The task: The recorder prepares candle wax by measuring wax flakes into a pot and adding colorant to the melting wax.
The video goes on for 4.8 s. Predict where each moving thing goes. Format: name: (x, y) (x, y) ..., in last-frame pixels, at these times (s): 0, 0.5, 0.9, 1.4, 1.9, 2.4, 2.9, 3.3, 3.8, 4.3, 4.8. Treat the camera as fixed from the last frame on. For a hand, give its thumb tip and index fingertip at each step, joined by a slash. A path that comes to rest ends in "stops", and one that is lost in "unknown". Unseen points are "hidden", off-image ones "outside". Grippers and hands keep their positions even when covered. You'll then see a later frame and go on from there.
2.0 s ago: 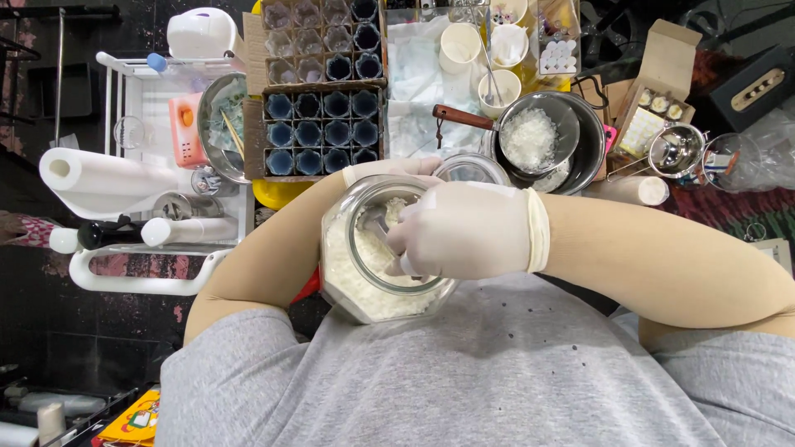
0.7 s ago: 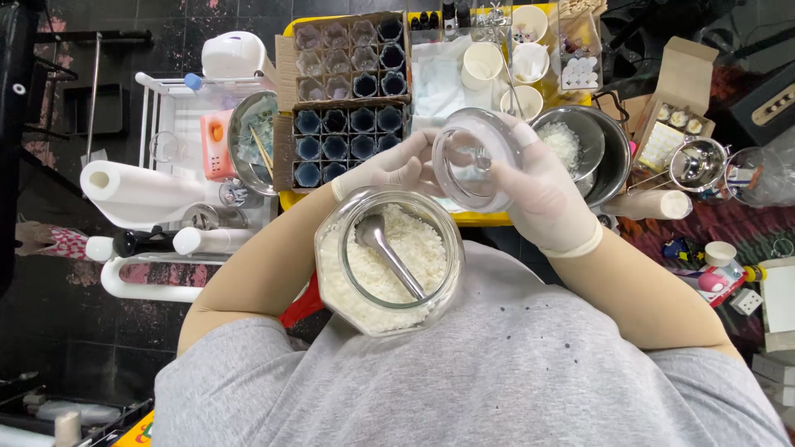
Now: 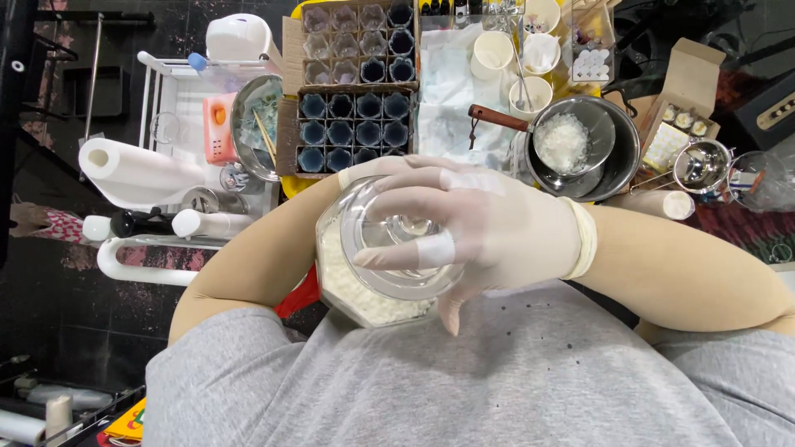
octagonal glass jar of wax flakes: (379, 263) (380, 257) (378, 259) (375, 262) (373, 269) (357, 261) (446, 218) (664, 230) (692, 223) (616, 199) (598, 194)
round glass jar lid: (404, 233) (406, 228) (403, 232) (395, 240) (389, 254) (394, 265) (553, 238) outside (704, 216) (621, 199) (601, 196)
left hand: (420, 172)/(446, 155) (385, 169)/(408, 151) (382, 168)/(404, 146) (363, 183)/(383, 153) (356, 194)/(374, 159) (361, 251)/(387, 185) (359, 175)/(404, 168) (496, 207)/(532, 222) (547, 227)/(553, 230) (504, 221)/(510, 222) (502, 216)/(505, 222)
right hand: (465, 333)/(367, 261) (427, 316)/(368, 268) (422, 310)/(365, 260) (414, 331)/(382, 300) (455, 298)/(302, 266) (451, 315)/(328, 275) (574, 326)/(474, 203) (750, 321)/outside (702, 263)/(711, 175) (609, 218)/(626, 178) (586, 208)/(617, 182)

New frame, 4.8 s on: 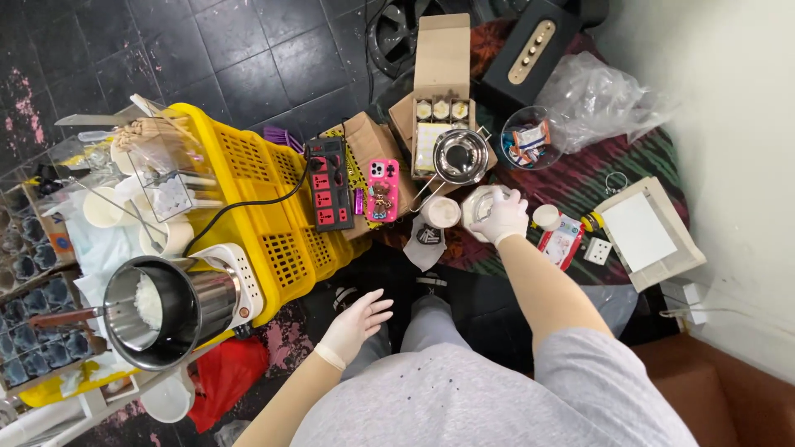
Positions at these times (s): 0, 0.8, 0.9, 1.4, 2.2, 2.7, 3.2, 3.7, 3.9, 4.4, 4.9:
octagonal glass jar of wax flakes: (483, 209) (486, 215) (485, 215) (484, 216) (459, 268) stops
round glass jar lid: (489, 206) (492, 214) (490, 213) (490, 215) (456, 269) stops
thin metal stirring spoon: hidden hidden hidden hidden hidden hidden hidden hidden (285, 138) (72, 230) (175, 313)
left hand: (367, 296)/(384, 290) (378, 285)/(392, 283) (378, 284)/(393, 282) (382, 282)/(396, 282) (370, 308)/(391, 321) (156, 326)/(178, 342) (138, 317)/(162, 325) (119, 324)/(151, 324) (123, 325)/(153, 323) (131, 305)/(133, 259) (149, 315)/(143, 268)
right hand: (474, 230)/(495, 190) (467, 233)/(499, 201) (467, 234)/(494, 202) (472, 237)/(487, 203) (512, 275)/(532, 266) (419, 317)/(412, 321) (263, 187)/(290, 180) (295, 155)/(313, 141) (280, 148)/(300, 142) (68, 223)/(65, 219) (178, 321)/(167, 314)

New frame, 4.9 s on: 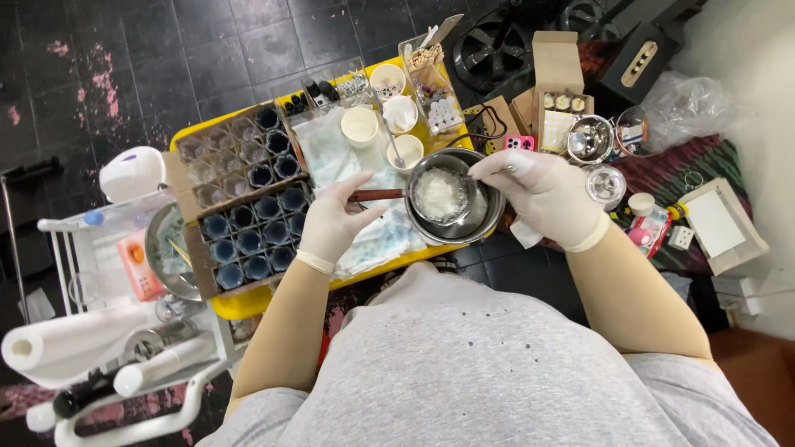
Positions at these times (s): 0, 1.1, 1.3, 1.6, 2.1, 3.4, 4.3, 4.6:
thin metal stirring spoon: (484, 173) (473, 188) (464, 207) (463, 188) (448, 196) (445, 206) (472, 187) (454, 219)
left hand: (382, 211)/(370, 175) (390, 215)/(388, 199) (389, 215)/(391, 200) (383, 213)/(387, 196) (383, 215)/(388, 199) stops
right hand: (484, 180)/(476, 175) (479, 189)/(475, 183) (468, 206)/(462, 203) (467, 186)/(463, 182) (457, 199)/(452, 199) (448, 213)/(442, 209) (478, 189)/(473, 185) (459, 218)/(455, 215)

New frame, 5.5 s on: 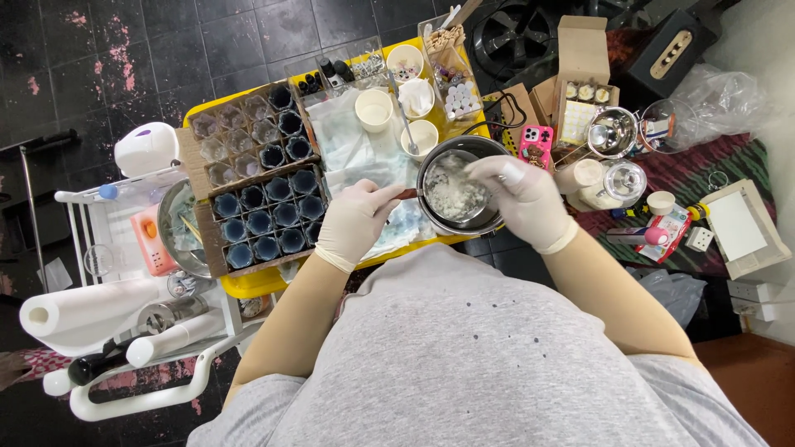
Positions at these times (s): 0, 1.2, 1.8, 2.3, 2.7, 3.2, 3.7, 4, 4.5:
thin metal stirring spoon: (470, 178) (469, 176) (471, 178) (460, 183) (465, 202) (476, 203) (479, 196) (461, 188) (460, 187)
right hand: (479, 179)/(474, 177) (477, 179)/(473, 178) (478, 180)/(474, 179) (467, 186)/(463, 185) (473, 204)/(466, 201) (482, 204)/(477, 201) (486, 197)/(482, 190) (469, 192)/(463, 187) (467, 194)/(463, 189)

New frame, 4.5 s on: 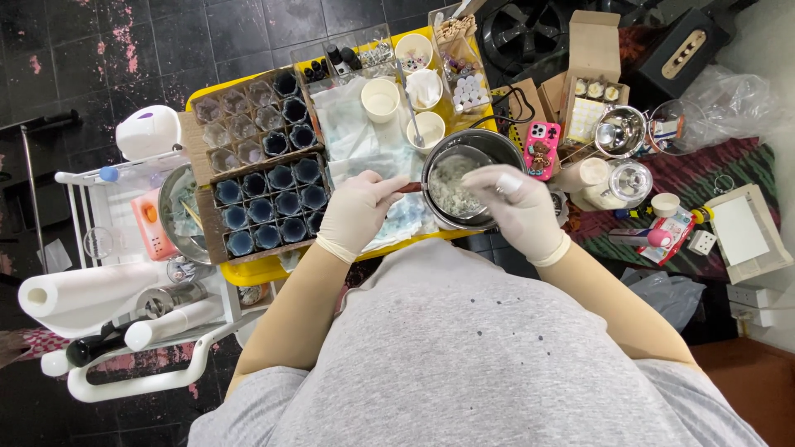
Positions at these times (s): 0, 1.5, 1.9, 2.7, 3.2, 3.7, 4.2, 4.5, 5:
thin metal stirring spoon: (467, 185) (502, 179) (499, 188) (502, 184) (490, 178) (479, 192) (480, 183) (497, 194) (492, 196)
right hand: (473, 192)/(469, 187) (515, 181)/(510, 174) (513, 188)/(506, 186) (517, 180)/(509, 181) (503, 176)/(495, 176) (502, 185)/(493, 188) (493, 184)/(485, 184) (506, 191)/(499, 192) (501, 193)/(495, 194)

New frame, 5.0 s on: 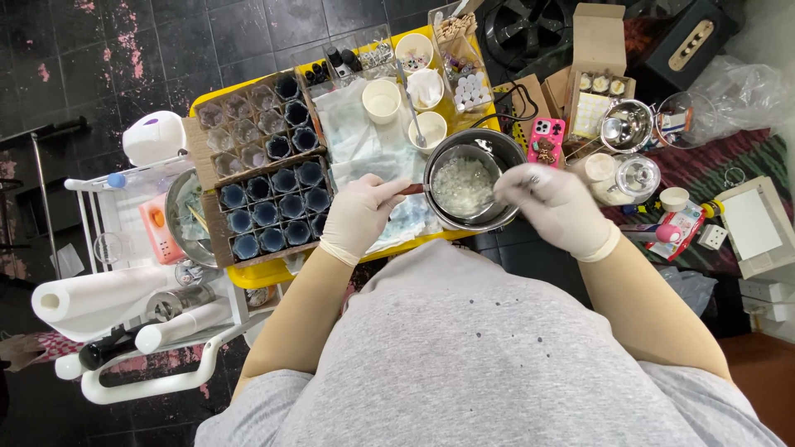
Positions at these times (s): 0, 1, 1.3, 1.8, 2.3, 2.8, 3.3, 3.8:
thin metal stirring spoon: (496, 195) (488, 203) (505, 178) (508, 176) (503, 189) (498, 188) (493, 196) (487, 208)
right hand: (504, 192)/(498, 193) (494, 202)/(488, 202) (509, 177)/(507, 174) (515, 175)/(510, 172) (513, 189)/(507, 186) (508, 192)/(503, 185) (506, 199)/(502, 194) (501, 211)/(496, 203)

